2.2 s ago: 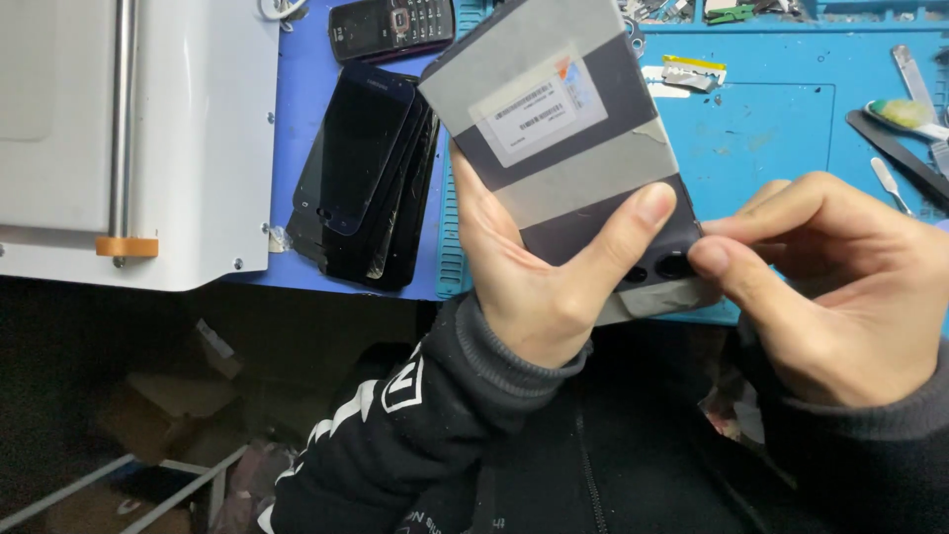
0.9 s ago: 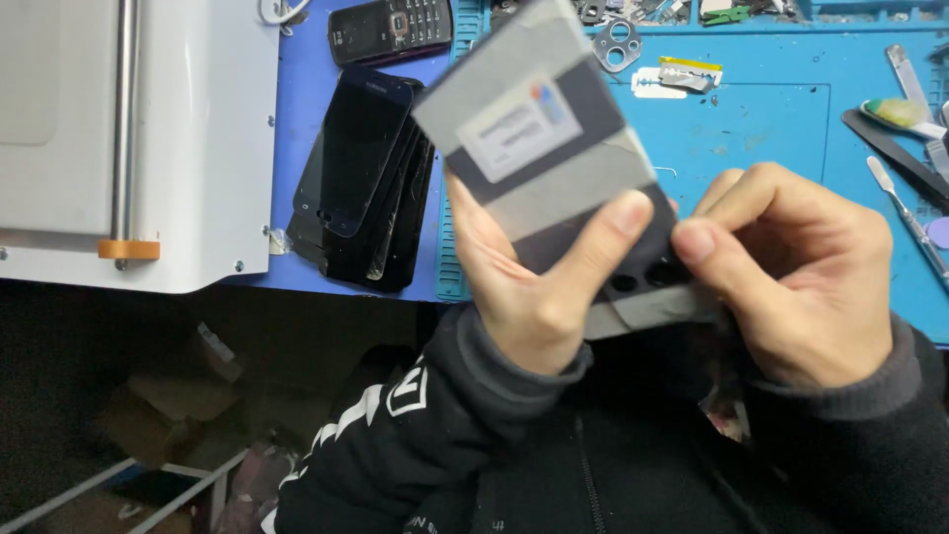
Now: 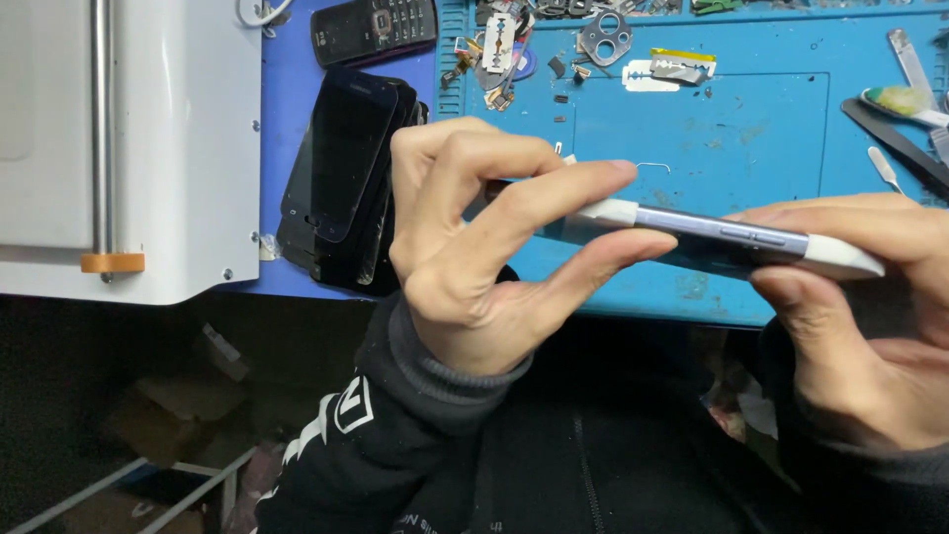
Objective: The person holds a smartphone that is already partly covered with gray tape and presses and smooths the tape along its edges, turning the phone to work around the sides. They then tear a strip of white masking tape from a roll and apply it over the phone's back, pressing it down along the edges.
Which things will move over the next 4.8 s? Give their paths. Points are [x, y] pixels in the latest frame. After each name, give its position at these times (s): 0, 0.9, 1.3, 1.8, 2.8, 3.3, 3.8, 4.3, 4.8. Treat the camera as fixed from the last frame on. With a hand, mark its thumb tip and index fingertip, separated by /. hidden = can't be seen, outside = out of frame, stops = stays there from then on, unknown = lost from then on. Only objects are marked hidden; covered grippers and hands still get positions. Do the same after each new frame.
gray smartphone with taped bands: [685, 237] [674, 243] [665, 242] [643, 259] [632, 264] [642, 272] [643, 273] [643, 276] [623, 247]
left hand: [656, 242]/[614, 171] [648, 233]/[623, 197] [664, 247]/[625, 205] [656, 269]/[629, 228] [615, 235]/[611, 217] [625, 242]/[617, 224] [609, 245]/[623, 225] [612, 255]/[628, 216] outside/[656, 532]
right hand: [767, 261]/[794, 237] [745, 240]/[778, 220] [740, 248]/[778, 217] [709, 270]/[751, 256] [686, 250]/[696, 243] [705, 264]/[710, 251] [651, 263]/[699, 255] [723, 278]/[716, 229] [719, 247]/[722, 199]

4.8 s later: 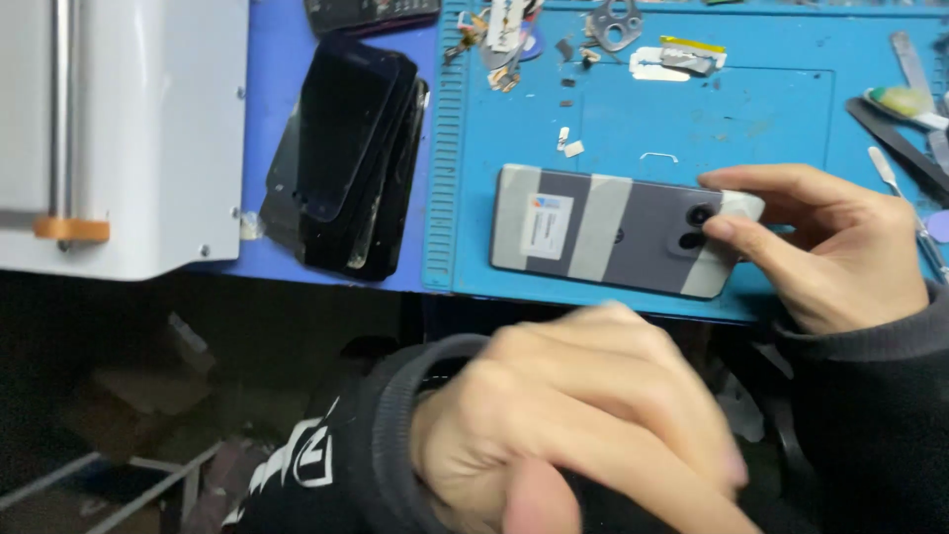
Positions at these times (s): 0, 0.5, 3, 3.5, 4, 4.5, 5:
gray smartphone with taped bands: [620, 233] [636, 212] [666, 215] stops
roll of white masking tape: hidden hidden outside outside outside [901, 408] outside
left hand: [574, 517]/[677, 475] outside/[574, 520] unknown
right hand: [714, 230]/[717, 185] [722, 199]/[737, 150] outside unknown

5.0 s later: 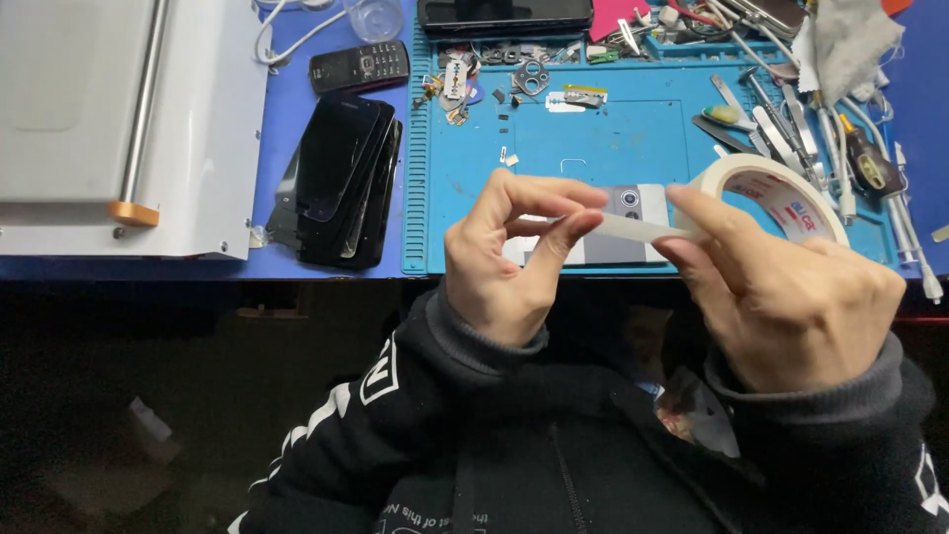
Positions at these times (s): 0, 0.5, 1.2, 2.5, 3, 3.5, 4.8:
gray smartphone with taped bands: [590, 225] [590, 225] [590, 225] [590, 225] [590, 225] [590, 225] [624, 246]
roll of white masking tape: [768, 220] [707, 233] [742, 212] hidden hidden hidden hidden
strip of white masking tape: [630, 228] [570, 214] [602, 221] [543, 297] [626, 277] [690, 254] [725, 248]
left hand: [588, 218]/[565, 212] [629, 238]/[535, 196] [637, 233]/[645, 195] [587, 320]/[584, 282] [576, 246]/[576, 210] [594, 183]/[648, 206] [631, 291]/[616, 190]
right hand: [658, 244]/[694, 183] [634, 261]/[647, 199] [649, 248]/[665, 192] unknown

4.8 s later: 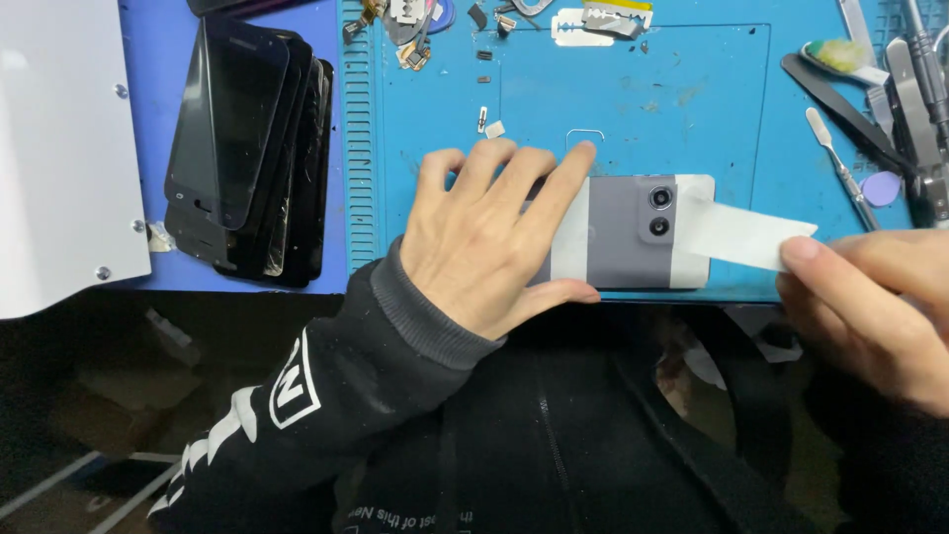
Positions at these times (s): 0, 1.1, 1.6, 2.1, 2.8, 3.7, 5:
gray smartphone with taped bands: [590, 231] [612, 215] [610, 225] stops
strip of white masking tape: [744, 237] [679, 283] [667, 262] stops
left hand: [590, 303]/[575, 154] [554, 222]/[584, 195] [570, 255]/[617, 231] [567, 254]/[607, 231] [562, 248]/[599, 223] [550, 245]/[587, 228] [553, 240]/[574, 238]
right hand: [795, 272]/[791, 244] [761, 300]/[729, 284] [745, 294]/[734, 266] [743, 294]/[729, 260] [746, 299]/[729, 265] [746, 299]/[729, 260] [760, 283]/[729, 250]

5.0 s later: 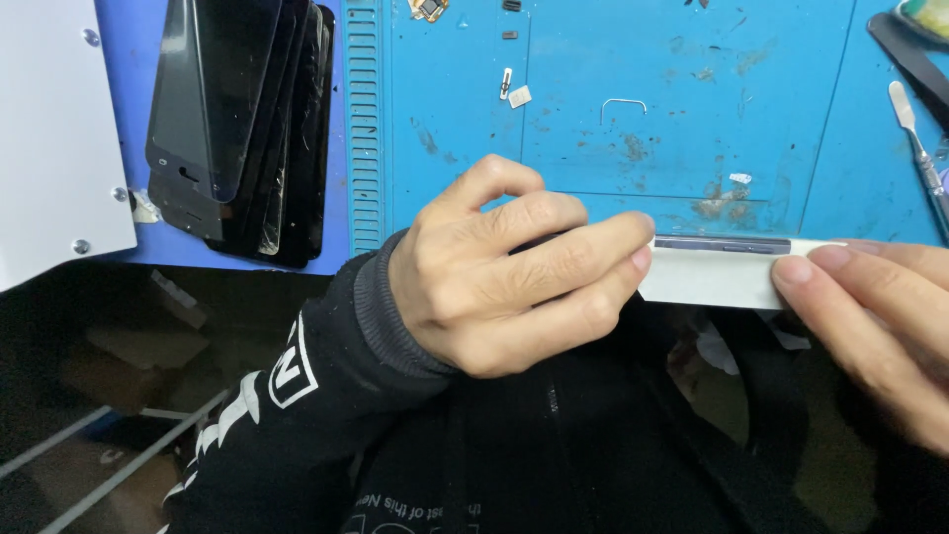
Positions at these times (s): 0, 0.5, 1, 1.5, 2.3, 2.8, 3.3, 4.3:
gray smartphone with taped bands: [661, 243] [661, 248] [695, 253] [666, 247] [660, 253] [660, 248] [654, 251] [660, 233]
strip of white masking tape: [722, 279] [722, 283] [737, 296] [723, 279] [714, 288] [724, 280] [724, 282] [737, 254]
left hand: [588, 256]/[615, 259] [601, 269]/[627, 268] [631, 274]/[723, 257] [592, 273]/[653, 247] [593, 283]/[662, 261] [582, 275]/[640, 255] [573, 275]/[617, 254] [609, 250]/[630, 247]
right hand: [826, 304]/[798, 267] [823, 320]/[794, 267] [825, 327]/[788, 276] [833, 317]/[783, 266] [807, 314]/[730, 278] [835, 315]/[790, 272] [852, 294]/[818, 272] [840, 286]/[816, 231]

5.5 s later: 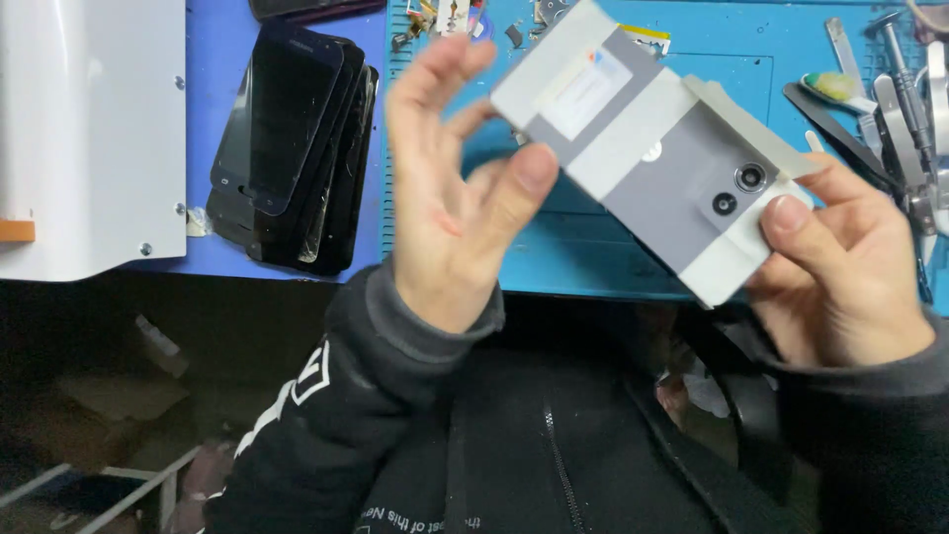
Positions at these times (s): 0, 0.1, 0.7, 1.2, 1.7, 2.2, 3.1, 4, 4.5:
gray smartphone with taped bands: [652, 151] [650, 132] [583, 124] [568, 132] [551, 137] [549, 142] [564, 152] [600, 163] [539, 138]
strip of white masking tape: [749, 126] [747, 127] [668, 167] [657, 193] [655, 200] [663, 219] [677, 245] [683, 272] [647, 220]
left hand: [563, 191]/[464, 69] [587, 211]/[523, 92] [635, 193]/[599, 110] [626, 215]/[573, 129] [623, 225]/[572, 141] [625, 245]/[599, 180] [636, 268]/[598, 205] [645, 292]/[591, 198] [618, 252]/[574, 179]
right hand: [755, 209]/[741, 167] [741, 213]/[725, 155] [619, 270]/[697, 223] [704, 237]/[683, 241] [676, 240]/[677, 240] [682, 246]/[684, 257] [698, 263]/[708, 274] [726, 216]/[717, 228] [676, 250]/[683, 239]

